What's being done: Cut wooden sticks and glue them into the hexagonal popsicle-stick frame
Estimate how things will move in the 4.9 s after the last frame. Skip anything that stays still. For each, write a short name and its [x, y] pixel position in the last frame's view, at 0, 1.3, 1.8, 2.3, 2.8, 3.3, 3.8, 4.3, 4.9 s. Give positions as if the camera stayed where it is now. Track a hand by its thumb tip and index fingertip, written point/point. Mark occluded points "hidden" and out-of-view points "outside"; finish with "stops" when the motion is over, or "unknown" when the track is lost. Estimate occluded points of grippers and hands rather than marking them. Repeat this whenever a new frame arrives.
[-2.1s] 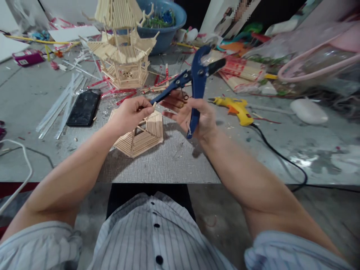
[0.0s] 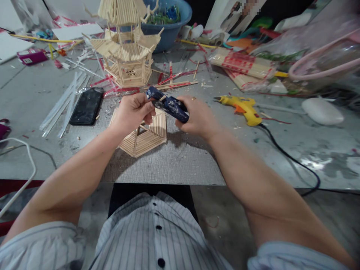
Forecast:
blue pipe cutter: [170, 106] [167, 104] [177, 94] [172, 104] [171, 106] stops
short wooden stick piece: [160, 100] [158, 96] [152, 104] [149, 127] [147, 123] [147, 124] [155, 102] stops
left hand: [160, 99]/[151, 111] [152, 100]/[149, 111] [150, 107]/[150, 112] [148, 132]/[143, 132] [146, 133]/[140, 134] [146, 133]/[143, 133] [154, 108]/[152, 115] [154, 103]/[152, 109] [154, 105]/[150, 113]
right hand: [176, 121]/[169, 104] [173, 122]/[172, 117] [179, 113]/[180, 104] [177, 118]/[179, 104] [175, 119]/[176, 107] [176, 119]/[177, 105] [174, 120]/[169, 98] [173, 121]/[168, 99] [175, 122]/[169, 104]

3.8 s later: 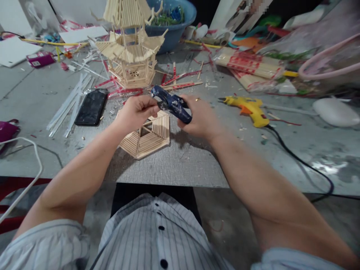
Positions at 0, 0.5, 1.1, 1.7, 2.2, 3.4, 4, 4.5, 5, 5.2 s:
blue pipe cutter: [174, 105] [173, 106] [173, 107] [171, 105] [179, 99] [177, 103] [176, 104] [175, 104] [175, 104] [178, 101]
hexagonal wooden stick frame: [143, 132] [143, 132] [143, 132] [143, 132] [143, 132] [143, 132] [148, 143] [151, 139] stops
short wooden stick piece: [159, 103] [159, 104] [157, 104] [159, 102] [151, 124] [150, 124] [154, 139] [157, 145] [158, 144] [160, 112]
left hand: [157, 109]/[155, 116] [158, 104]/[156, 110] [157, 106]/[153, 113] [157, 106]/[154, 114] [149, 128]/[146, 129] [148, 134]/[144, 136] [152, 145]/[150, 145] [155, 150]/[151, 152] [156, 145]/[153, 147] [159, 115]/[157, 119]
right hand: [177, 121]/[172, 99] [177, 122]/[171, 99] [178, 123]/[173, 105] [177, 120]/[177, 113] [181, 116]/[182, 97] [177, 119]/[179, 100] [177, 120]/[178, 100] [177, 121]/[178, 101] [178, 120]/[177, 100] [181, 118]/[180, 96]

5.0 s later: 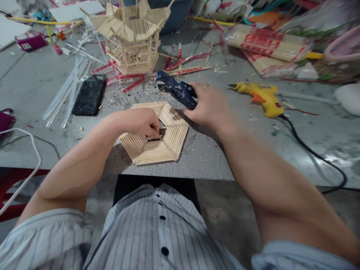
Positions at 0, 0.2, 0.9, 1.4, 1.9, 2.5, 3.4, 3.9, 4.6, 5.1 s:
blue pipe cutter: [179, 91] [182, 87] [177, 93] [200, 63] [213, 44] [180, 97] [180, 99] [178, 99] [192, 86] [190, 87]
short wooden stick piece: [160, 134] [162, 100] [159, 89] [155, 85] [157, 86] [165, 93] [162, 96] [161, 95] [160, 121] [159, 136]
left hand: [158, 136]/[154, 138] [161, 103]/[159, 108] [164, 91]/[157, 97] [151, 90]/[150, 94] [153, 90]/[152, 95] [166, 94]/[158, 101] [167, 97]/[161, 102] [166, 97]/[158, 103] [155, 125]/[154, 129] [156, 139]/[153, 140]
right hand: [181, 109]/[181, 87] [185, 107]/[184, 81] [182, 110]/[177, 88] [206, 71]/[218, 37] [221, 70]/[231, 19] [186, 113]/[177, 88] [185, 114]/[179, 93] [184, 116]/[181, 100] [191, 105]/[193, 79] [192, 108]/[195, 82]

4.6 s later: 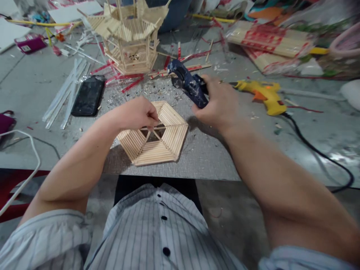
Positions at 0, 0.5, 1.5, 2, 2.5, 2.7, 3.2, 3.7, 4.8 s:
blue pipe cutter: [191, 86] [189, 86] [187, 90] [186, 90] [186, 91] [186, 91] [186, 92] [184, 98] [182, 104]
short wooden stick piece: [159, 121] [159, 136] [158, 137] [158, 138] [158, 138] [158, 139] [157, 140] [158, 140] [154, 142]
left hand: [154, 126]/[153, 129] [155, 139]/[152, 141] [154, 140]/[152, 141] [154, 141]/[151, 143] [155, 141]/[152, 143] [153, 141]/[150, 143] [152, 141]/[150, 144] [153, 143]/[151, 145] [149, 142]/[151, 146]
right hand: [190, 104]/[192, 78] [191, 107]/[194, 81] [190, 109]/[190, 84] [191, 109]/[189, 85] [190, 109]/[190, 84] [191, 109]/[190, 84] [191, 110]/[188, 87] [185, 114]/[184, 92] [177, 116]/[187, 93]

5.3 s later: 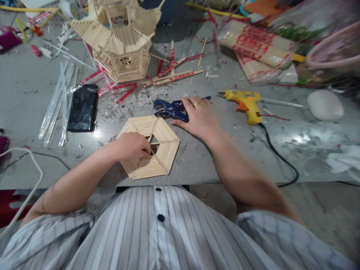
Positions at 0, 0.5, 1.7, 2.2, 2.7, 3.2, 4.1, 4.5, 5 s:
short wooden stick piece: [151, 153] [151, 141] [146, 98] [148, 102] [150, 103] stops
yellow hot glue gun: [245, 103] [243, 100] [194, 117] [188, 130] stops
left hand: [148, 156]/[147, 159] [151, 144]/[149, 147] [150, 99]/[142, 109] [151, 101]/[145, 110] [153, 102]/[146, 111] stops
right hand: [170, 122]/[178, 101] [246, 98]/[251, 97] [182, 127]/[183, 120] [175, 136]/[179, 129] [178, 133]/[181, 127] stops

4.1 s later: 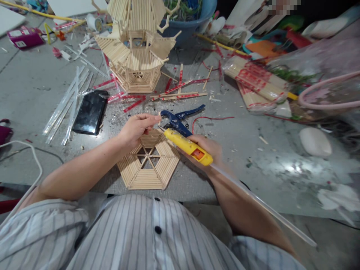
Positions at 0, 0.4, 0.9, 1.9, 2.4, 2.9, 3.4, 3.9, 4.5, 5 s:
short wooden stick piece: [159, 117] [159, 117] [159, 117] [160, 117] [160, 117] [160, 117] [163, 123] stops
yellow hot glue gun: [188, 147] [188, 147] [190, 147] [190, 147] [191, 147] [194, 146] [203, 132] stops
left hand: [163, 117]/[154, 124] [162, 117]/[154, 124] [162, 117]/[154, 124] [164, 118]/[156, 125] [163, 119]/[156, 126] [163, 119]/[155, 125] [162, 124]/[159, 129] stops
right hand: [180, 148]/[183, 143] [181, 148]/[183, 143] [180, 148]/[184, 143] [180, 148]/[184, 142] [180, 148]/[184, 143] [181, 146]/[185, 142] [189, 139]/[192, 141] unknown

